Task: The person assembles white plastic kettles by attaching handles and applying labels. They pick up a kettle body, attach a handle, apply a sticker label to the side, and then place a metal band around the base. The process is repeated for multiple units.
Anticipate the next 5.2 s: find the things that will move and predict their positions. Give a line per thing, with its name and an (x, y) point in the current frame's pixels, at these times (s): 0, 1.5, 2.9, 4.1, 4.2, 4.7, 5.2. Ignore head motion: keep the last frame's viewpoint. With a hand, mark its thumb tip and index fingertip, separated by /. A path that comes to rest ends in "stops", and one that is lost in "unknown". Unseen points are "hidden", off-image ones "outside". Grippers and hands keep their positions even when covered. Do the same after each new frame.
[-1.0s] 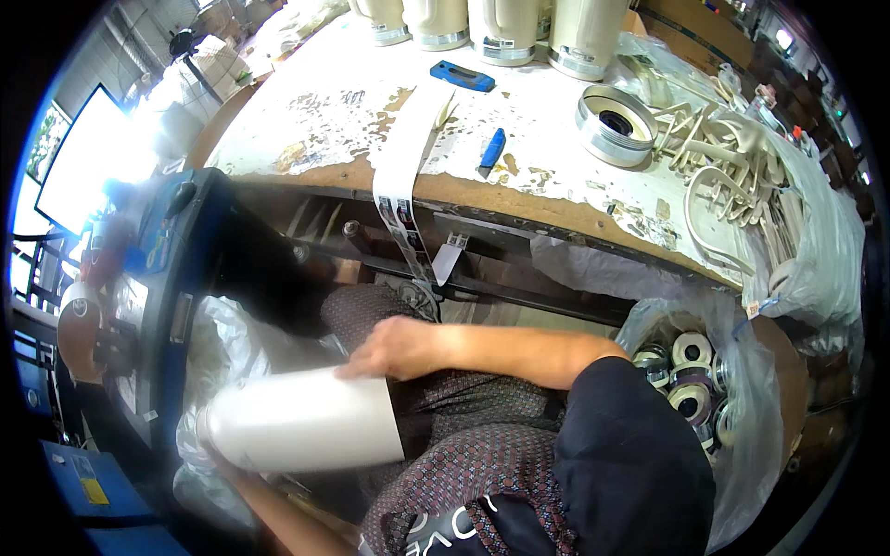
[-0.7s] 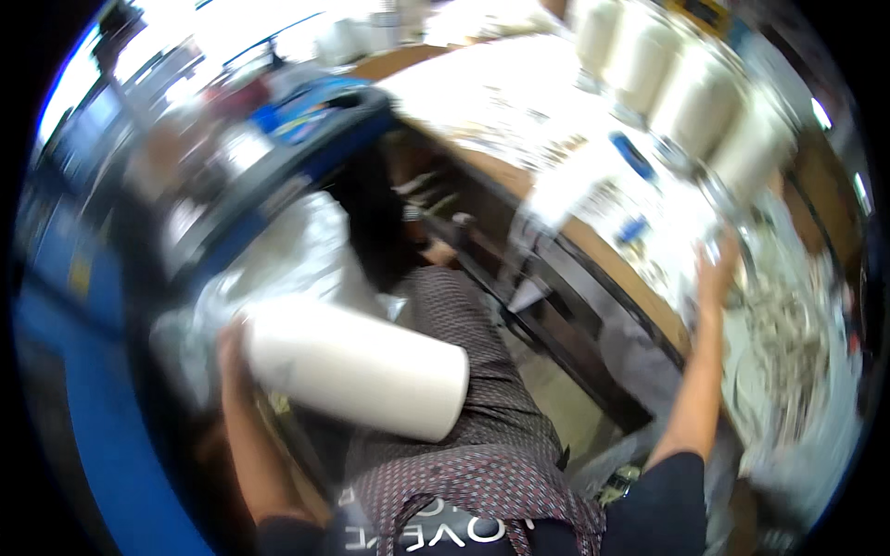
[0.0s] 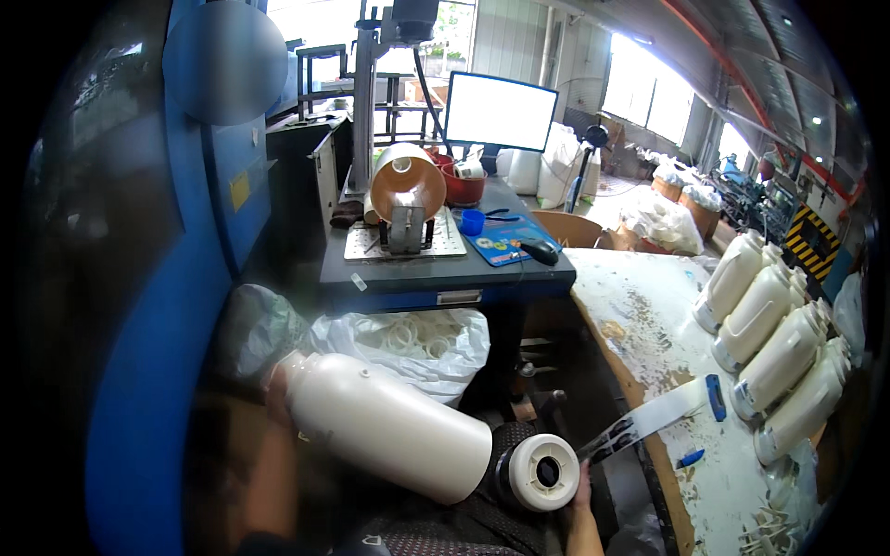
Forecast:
white plastic kettle body: (387, 425) (428, 428) (436, 506) (453, 469) (440, 477) (463, 467) (464, 472)
round kettle base with metal band: (537, 473) (546, 434) (525, 499) hidden hidden hidden hidden
white U-shaped plastic handle: outside outside outside (548, 487) (596, 436) (558, 367) (492, 364)
left hand: (278, 368)/(302, 357) (307, 403)/(325, 389) (400, 540)/(407, 506) (441, 499)/(411, 476) (419, 522)/(397, 489) (417, 496)/(418, 467) (412, 501)/(409, 476)
right hand: (579, 464)/(565, 456) (508, 470)/(546, 433) (471, 447)/(459, 449) (537, 540)/(535, 548) (568, 496)/(561, 508) (526, 427)/(526, 429) (482, 429)/(486, 425)

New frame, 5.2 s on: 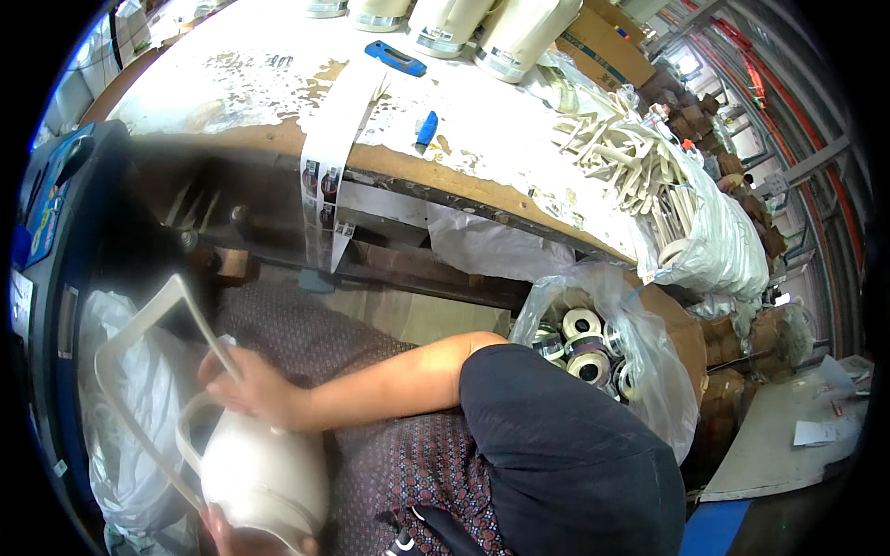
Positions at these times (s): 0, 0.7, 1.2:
white plastic kettle body: (264, 475) (280, 480) (271, 459)
white U-shaped plastic handle: (139, 322) (165, 422) (148, 419)
left hand: (307, 548)/(273, 554) (226, 481)/(201, 443) (217, 457)/(187, 419)
right hand: (207, 400)/(204, 390) (266, 425)/(225, 374) (270, 479)/(250, 444)

